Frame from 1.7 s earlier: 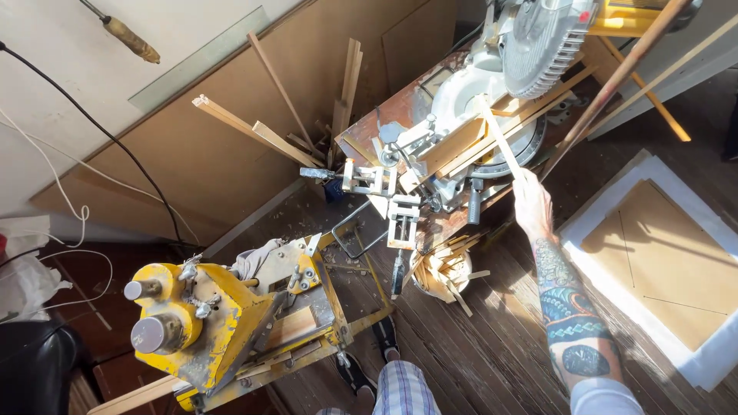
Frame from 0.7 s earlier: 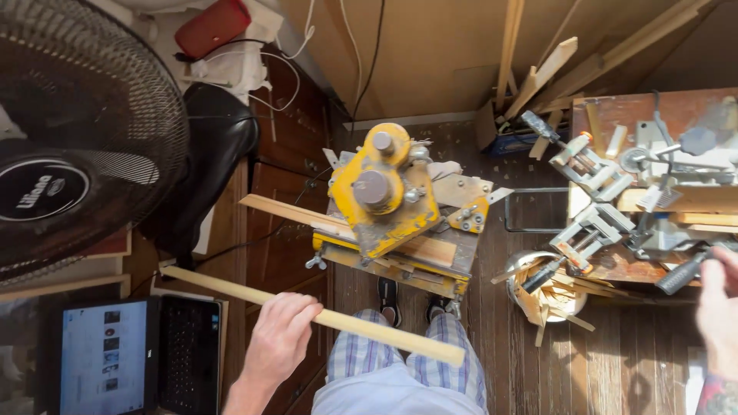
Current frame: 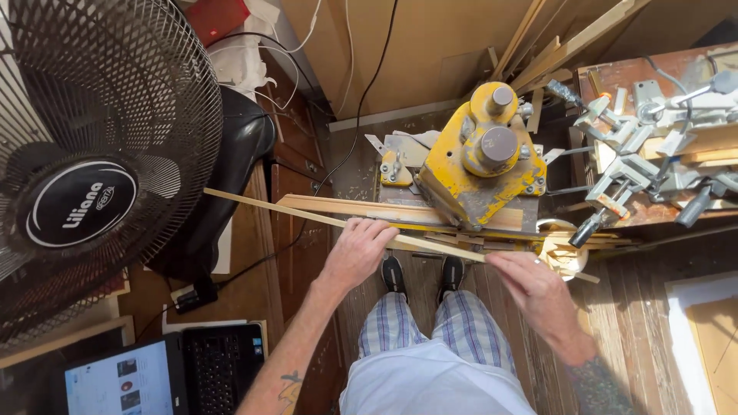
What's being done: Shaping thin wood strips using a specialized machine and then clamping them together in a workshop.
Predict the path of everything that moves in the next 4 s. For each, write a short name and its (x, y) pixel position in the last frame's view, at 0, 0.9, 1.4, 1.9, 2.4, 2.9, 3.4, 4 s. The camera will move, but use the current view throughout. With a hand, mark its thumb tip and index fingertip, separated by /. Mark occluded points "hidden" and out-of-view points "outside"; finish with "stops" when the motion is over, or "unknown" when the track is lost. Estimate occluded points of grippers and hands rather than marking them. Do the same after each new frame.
long thin wood strip: (346, 225) (331, 211) (345, 225) (356, 232) (356, 233) (353, 237) (343, 235) (342, 229)
small wood offcut: hidden hidden (450, 242) (446, 238) (441, 236) (436, 234) (477, 260) (458, 275)
left hand: (387, 239)/(399, 234) (378, 229)/(392, 220) (390, 256)/(384, 240) (404, 271)/(402, 252) (405, 273)/(402, 254) (405, 278)/(398, 259) (405, 275)/(396, 258) (410, 270)/(399, 254)
right hand: (503, 279)/(494, 258) (475, 247)/(470, 234) (473, 268)/(472, 262) (451, 247)/(449, 243) (452, 250)/(445, 242) (450, 246)/(443, 238) (496, 275)/(490, 269) (483, 288)/(473, 283)

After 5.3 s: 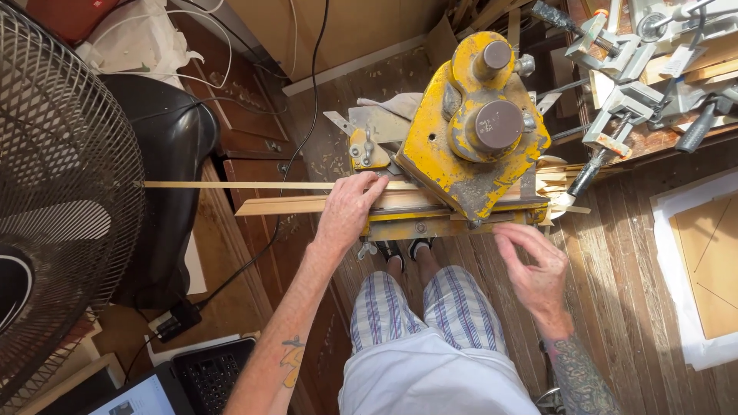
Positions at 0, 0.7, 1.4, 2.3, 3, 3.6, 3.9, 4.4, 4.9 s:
left hand: (372, 194)/(383, 183) (385, 185)/(391, 183) (389, 182)/(399, 181) (397, 197)/(395, 179) (412, 216)/(401, 180) stops
right hand: (500, 237)/(494, 231) (540, 181)/(536, 181) (540, 178)/(531, 184) (543, 169)/(540, 191) (558, 161)/(548, 164) (564, 162)/(543, 163) stops

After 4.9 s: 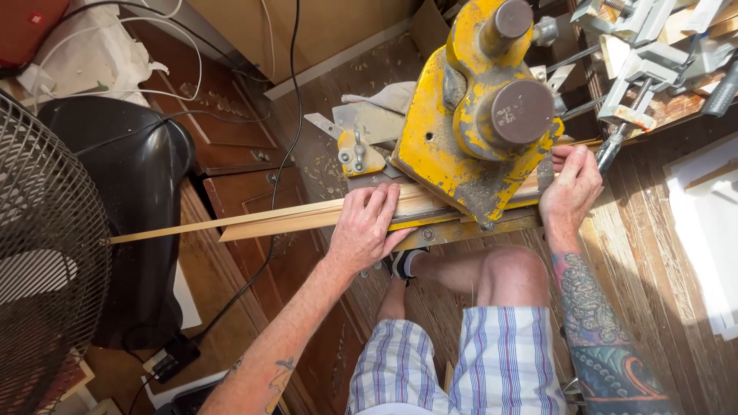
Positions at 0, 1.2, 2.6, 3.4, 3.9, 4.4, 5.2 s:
long thin wood strip: (294, 211) (286, 211) (293, 226) (297, 234) (297, 261) outside outside
left hand: (416, 229)/(395, 185) (416, 230)/(398, 188) (385, 224)/(393, 215) (401, 223)/(403, 211) (400, 254)/(410, 246) outside outside
right hand: (584, 148)/(556, 150) (582, 150)/(553, 153) (584, 149)/(555, 152) (574, 147)/(553, 153) (585, 151)/(563, 154) outside outside

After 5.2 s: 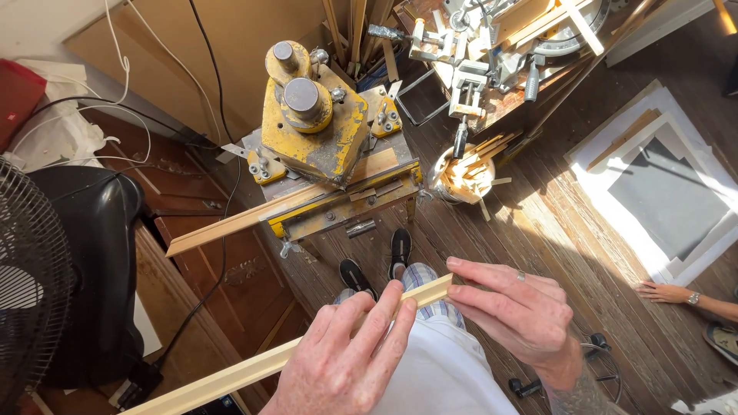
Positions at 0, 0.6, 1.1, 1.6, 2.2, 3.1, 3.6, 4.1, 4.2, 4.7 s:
long thin wood strip: (283, 357) (292, 351) (373, 329) (438, 331) (461, 269) (458, 231) (457, 218) (489, 151) (489, 142) (513, 113)
thin pale wood strip: (575, 17) (575, 17) (575, 17) (575, 17) (575, 17) outside outside outside (564, 14) (512, 106)
left hand: (398, 333)/(404, 303) (400, 323)/(408, 300) (411, 325)/(423, 304) (434, 340)/(453, 322) (456, 285)/(466, 267) unknown
right hand: (451, 304)/(450, 289) (466, 303)/(461, 286) (470, 308)/(471, 291) (499, 338)/(513, 333) (514, 262)/(506, 236) (573, 42)/(579, 25) (585, 38)/(583, 19) (585, 55)/(589, 31) (573, 83)/(581, 55) (507, 194)/(500, 167)

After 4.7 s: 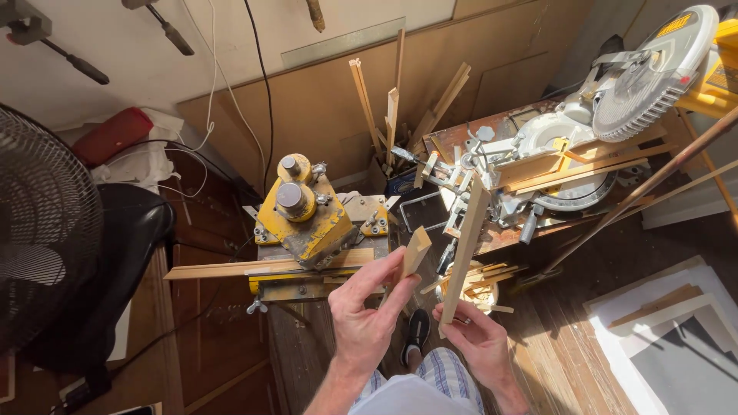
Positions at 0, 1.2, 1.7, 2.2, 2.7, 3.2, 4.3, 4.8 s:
long thin wood strip: (406, 267) (408, 363) (408, 393) (408, 403) (406, 414) outside outside outside
thin pale wood strip: (464, 254) (397, 336) (392, 372) (386, 392) (383, 404) (368, 402) (328, 395) (331, 393)
left hand: (415, 280)/(402, 250) (371, 330)/(367, 290) (363, 371)/(269, 279) (348, 393)/(291, 324) (337, 397)/(280, 333) (319, 367)/(258, 324) (197, 317)/(154, 290) (203, 316)/(159, 288)
right hand: (444, 329)/(444, 302) (432, 402)/(436, 371) outside/(448, 400) outside/(454, 411) outside/(462, 413) outside outside outside

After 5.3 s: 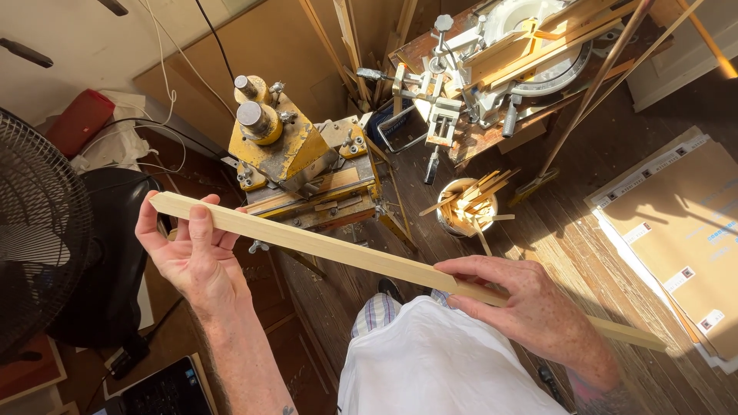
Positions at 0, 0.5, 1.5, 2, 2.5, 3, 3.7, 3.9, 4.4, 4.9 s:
long thin wood strip: (386, 265) (390, 257) (390, 246) (400, 247) (412, 244) (446, 268) (459, 253) (460, 252) (466, 268) (464, 275)
thin pale wood strip: (329, 247) (338, 244) (366, 231) (381, 230) (454, 197) (677, 198) (475, 243) (473, 242) (480, 251) (479, 256)
left hand: (201, 209)/(151, 200) (219, 209)/(170, 207) (287, 213)/(234, 203) (326, 221)/(316, 201) (301, 215)/(314, 209) (349, 205)/(363, 194) (434, 219)/(440, 195) (438, 220)/(444, 196) (448, 235)/(453, 214) (451, 243)/(454, 225)
right hand: (452, 302)/(437, 270) (457, 287)/(441, 257) (453, 273)/(439, 243) (456, 267)/(442, 251) (527, 236)/(521, 219) outside (447, 225)/(458, 201) (448, 222)/(457, 201) (461, 237)/(474, 217) (464, 241)/(477, 225)

